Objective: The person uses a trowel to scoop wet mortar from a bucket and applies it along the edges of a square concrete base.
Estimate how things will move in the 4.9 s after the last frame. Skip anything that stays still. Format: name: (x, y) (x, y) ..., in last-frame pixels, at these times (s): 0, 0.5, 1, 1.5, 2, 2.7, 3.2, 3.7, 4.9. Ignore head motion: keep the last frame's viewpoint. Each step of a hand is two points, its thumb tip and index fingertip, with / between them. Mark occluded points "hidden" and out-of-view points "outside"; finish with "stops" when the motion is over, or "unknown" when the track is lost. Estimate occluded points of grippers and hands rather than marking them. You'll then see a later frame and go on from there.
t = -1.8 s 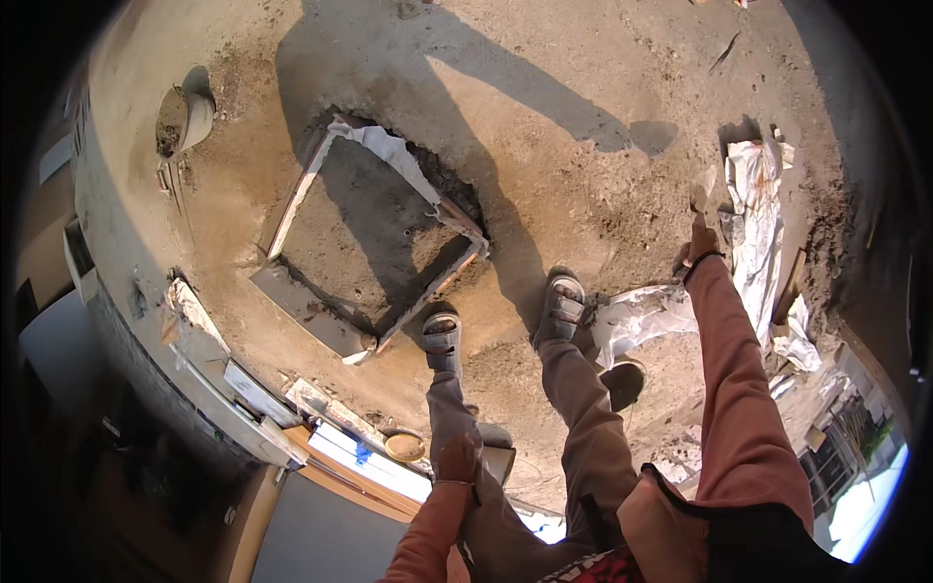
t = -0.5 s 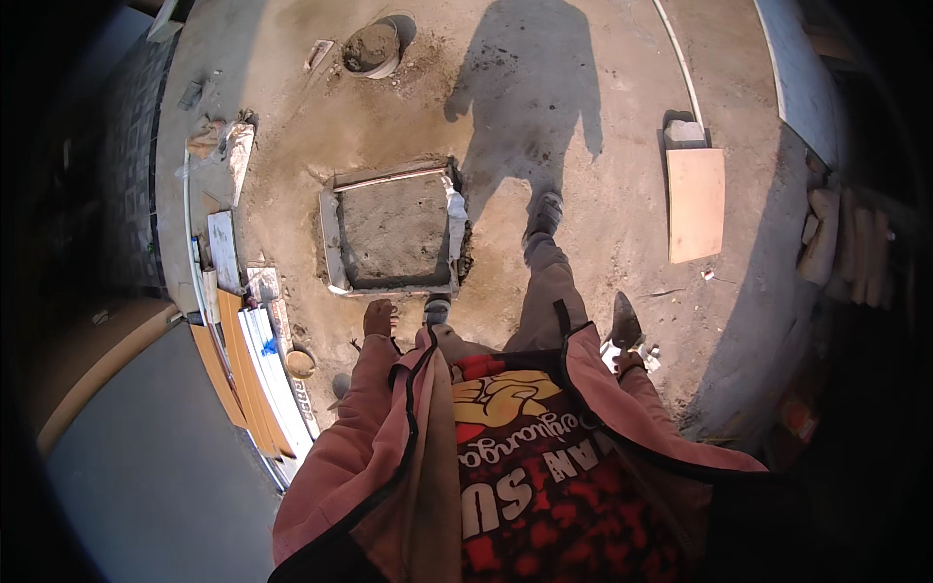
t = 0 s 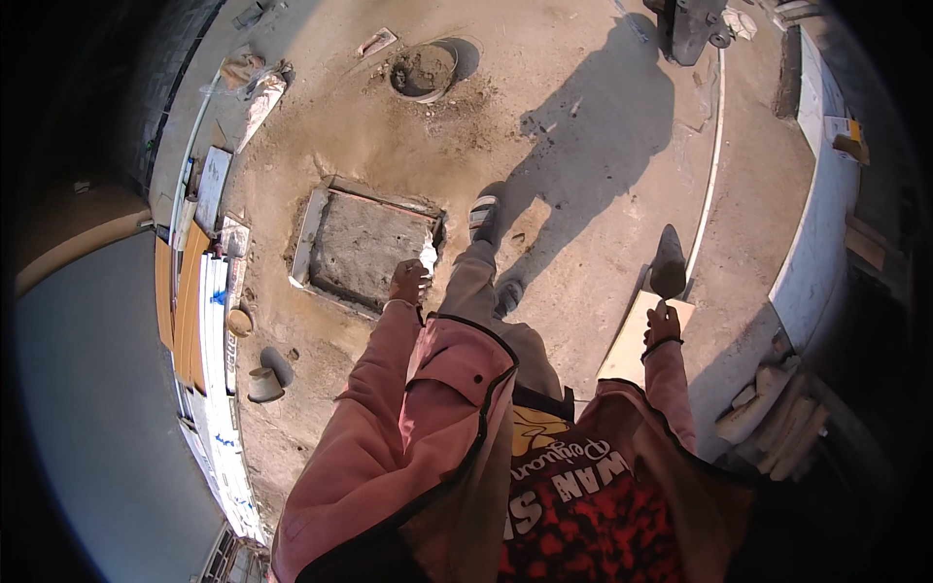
pointed metal trowel with wooden handle: (668, 270) (612, 205) (607, 196) (628, 204) (558, 269) (463, 286) (471, 302) (480, 315) (494, 276)
mortar bucket with wire handle: (424, 73) (424, 73) (405, 88) (474, 157) (480, 286) (470, 307) (464, 317) (468, 320) (458, 325)
left hand: (419, 263)/(420, 261) (432, 95)/(437, 110) (424, 99)/(414, 101) (454, 177)/(445, 177) (477, 303)/(457, 297) (468, 321)/(451, 313) (456, 333)/(440, 326) (468, 339)/(452, 325) (410, 296)/(403, 287)
right hand: (649, 309)/(656, 307) (613, 234)/(619, 236) (612, 223)/(615, 224) (639, 242)/(642, 236) (579, 305)/(580, 286) (489, 284)/(478, 277) (506, 301)/(494, 293) (502, 323)/(503, 317) (519, 288)/(519, 284)

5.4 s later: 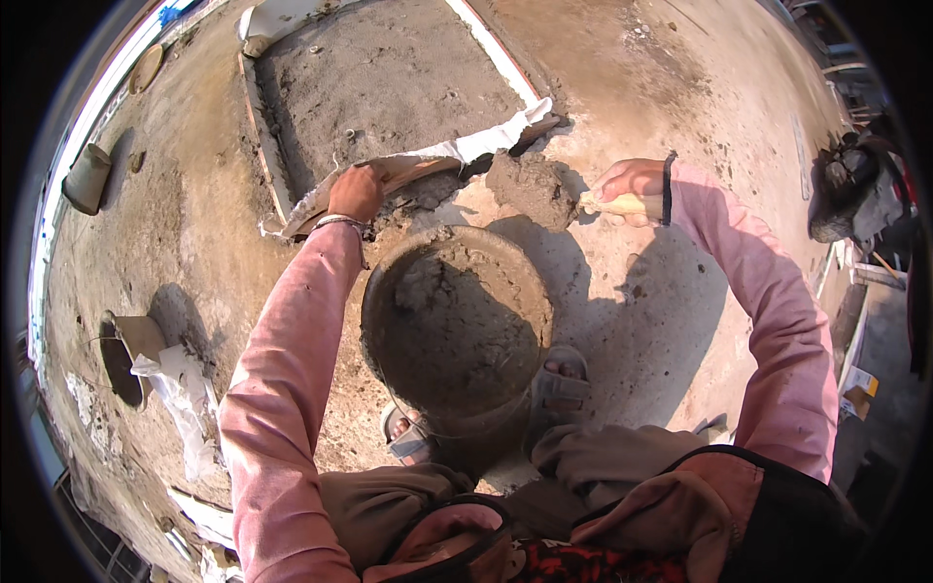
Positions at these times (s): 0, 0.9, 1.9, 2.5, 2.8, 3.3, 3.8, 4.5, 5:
pointed metal trowel with wooden handle: (545, 195) (565, 154) (534, 131) (504, 157) (527, 151) (507, 158) (520, 136) (558, 167) (570, 143)
left hand: (377, 178)/(384, 177) (378, 183)/(385, 178) (363, 186)/(366, 182) (370, 189)/(374, 184) (376, 184)/(386, 177) (384, 188)/(385, 185) (373, 190)/(372, 194) (371, 197)/(385, 178) (388, 201)/(380, 197)
right hand: (604, 197)/(602, 207) (645, 180)/(621, 167) (596, 144)/(582, 139) (560, 169)/(545, 158) (590, 173)/(575, 162) (551, 168)/(545, 165) (565, 148)/(563, 147) (616, 215)/(607, 186) (632, 177)/(621, 156)

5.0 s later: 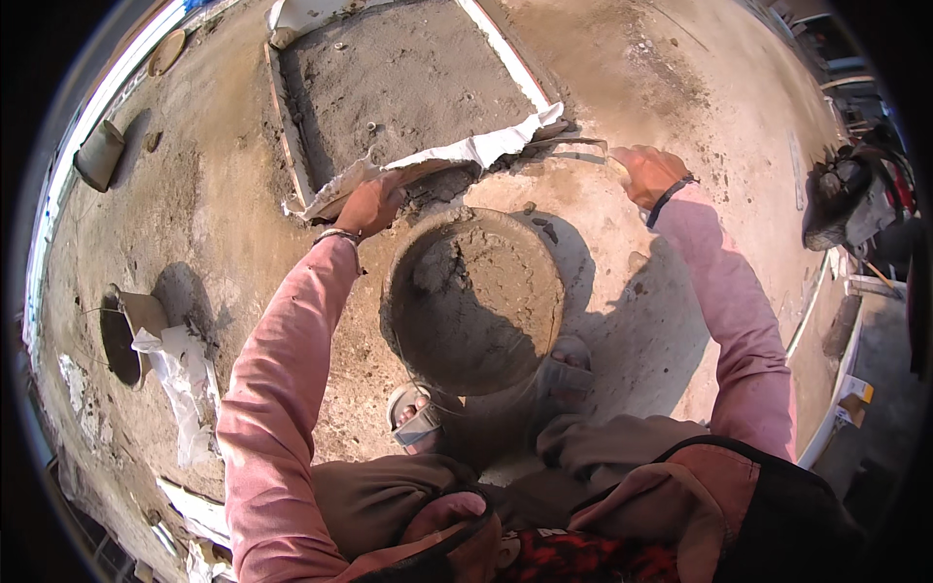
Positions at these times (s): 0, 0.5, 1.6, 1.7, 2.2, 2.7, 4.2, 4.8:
pointed metal trowel with wooden handle: (574, 143) (528, 254) (527, 347) (535, 336) (452, 184) (453, 185) (509, 324) (485, 368)
mortar bucket with wire handle: (472, 303) (483, 311) (505, 317) (484, 315) (431, 350) (423, 348) (506, 341) (463, 346)
left hand: (401, 192)/(392, 189) (413, 274)/(394, 253) (435, 277)/(434, 254) (392, 284)/(394, 266) (343, 351)/(351, 334) (337, 346)/(339, 324) (472, 322)/(453, 298) (382, 348)/(361, 320)
right hand: (631, 175)/(621, 155) (630, 292)/(605, 258) (601, 388)/(577, 377) (625, 366)/(598, 354) (523, 214)/(510, 188) (520, 212)/(510, 194) (568, 346)/(556, 327) (564, 402)/(539, 384)

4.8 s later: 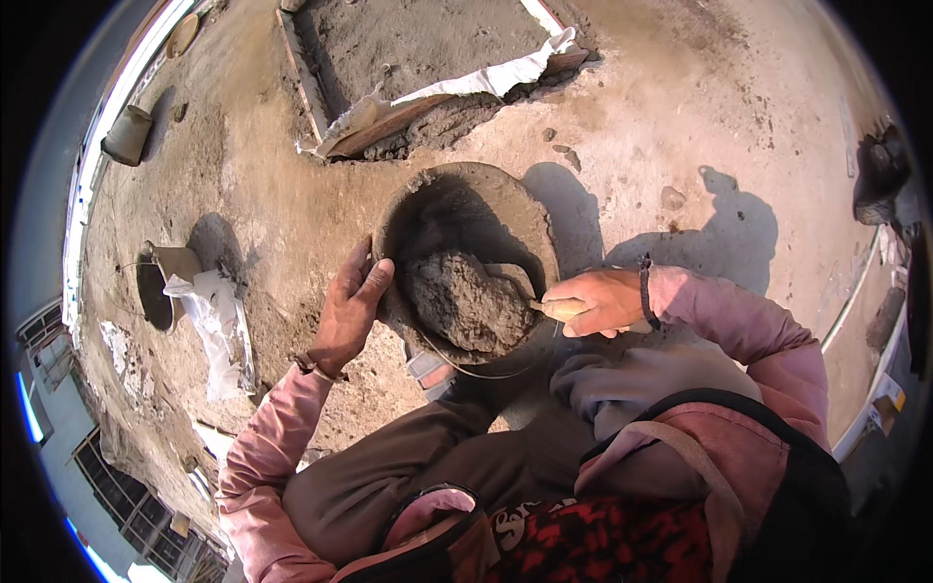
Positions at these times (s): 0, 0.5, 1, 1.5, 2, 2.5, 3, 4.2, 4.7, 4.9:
pointed metal trowel with wooden handle: (496, 291) (571, 105) (565, 149) (559, 108) (593, 88) (599, 103) (615, 78) (648, 72) (538, 118) (552, 117)
mortar bucket with wire handle: (466, 264) (437, 270) stops
left hand: (387, 265)/(374, 241) (353, 270)/(351, 251) (353, 274)/(355, 253) (351, 274)/(355, 254) (354, 272)/(356, 252) (353, 272)/(359, 253) (353, 275)/(358, 253) (353, 269)/(357, 251) (354, 266)/(359, 248) (359, 265)/(364, 245)
right hand: (578, 336)/(555, 315) (657, 131)/(637, 105) (630, 190)/(616, 159) (633, 133)/(614, 110) (654, 128)/(641, 103) (655, 143)/(646, 119) (675, 111)/(660, 89) (692, 120)/(686, 98) (555, 143)/(554, 159) (580, 147)/(585, 141)

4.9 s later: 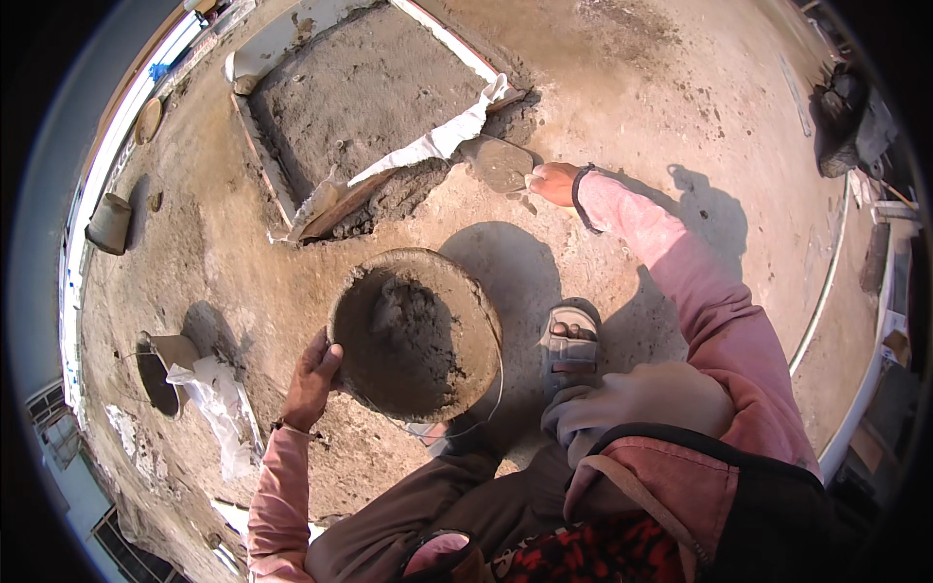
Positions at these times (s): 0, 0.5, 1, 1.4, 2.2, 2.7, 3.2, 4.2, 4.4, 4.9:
pointed metal trowel with wooden handle: (503, 165) (513, 164) (617, 123) (466, 205) (527, 161) (437, 200) (569, 163) (398, 313) (402, 255) (400, 360)
mortar bucket with wire handle: (414, 335) (422, 332) (427, 327) (439, 330) (433, 331) (434, 328) (433, 332) (369, 320) (370, 319) (361, 341)
left hand: (344, 342)/(347, 322) (335, 348)/(337, 328) (344, 338)/(346, 322) (366, 338)/(361, 317) (360, 344)/(353, 323) (363, 335)/(363, 319) (366, 328)/(365, 312) (331, 340)/(313, 313) (353, 338)/(327, 309) (344, 375)/(323, 344)
right hand: (534, 189)/(539, 180) (519, 186)/(523, 198) (621, 146)/(626, 145) (530, 230)/(526, 210) (545, 182)/(553, 185) (484, 209)/(493, 209) (622, 210)/(622, 192) (463, 313)/(444, 297) (455, 266)/(445, 250) (448, 379)/(454, 370)

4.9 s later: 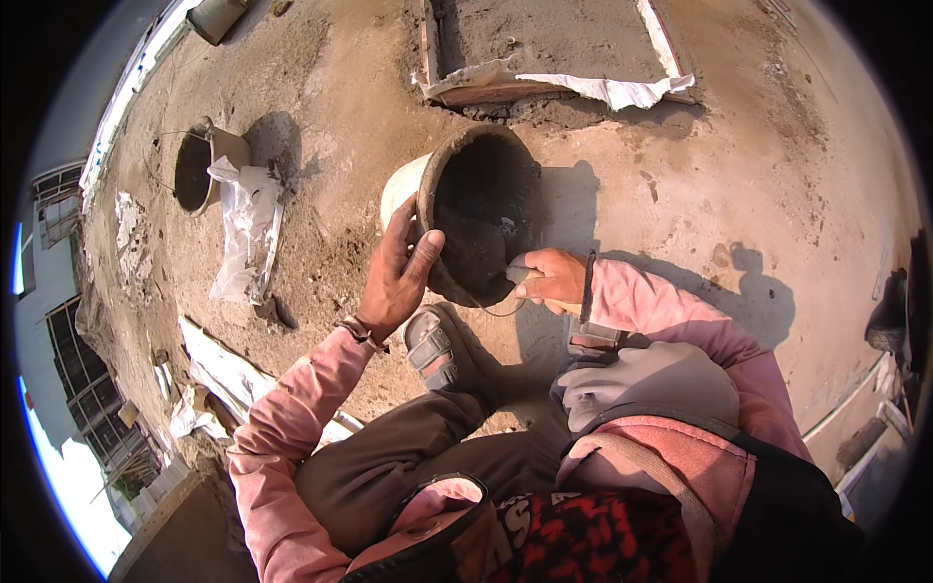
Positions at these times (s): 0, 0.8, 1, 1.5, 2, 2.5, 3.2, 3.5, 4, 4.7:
pointed metal trowel with wooden handle: (481, 255) (498, 109) (515, 117) (512, 124) (497, 131) (481, 120) (484, 110) (481, 114) (485, 153) (536, 131)
mortar bucket with wire handle: (469, 214) (400, 245) stops
left hand: (437, 236)/(423, 199) (333, 278)/(329, 256) (335, 278)/(332, 254) (338, 274)/(333, 249) (338, 276)/(334, 248) (339, 269)/(333, 241) (336, 262)/(333, 235) unknown
right hand: (521, 295)/(525, 291) (560, 153)/(548, 122) (571, 159)/(562, 134) (557, 179)/(554, 153) (517, 177)/(517, 145) (509, 164)/(511, 136) (520, 162)/(520, 133) (520, 159)/(521, 134) (513, 197)/(516, 172) (552, 182)/(557, 176)

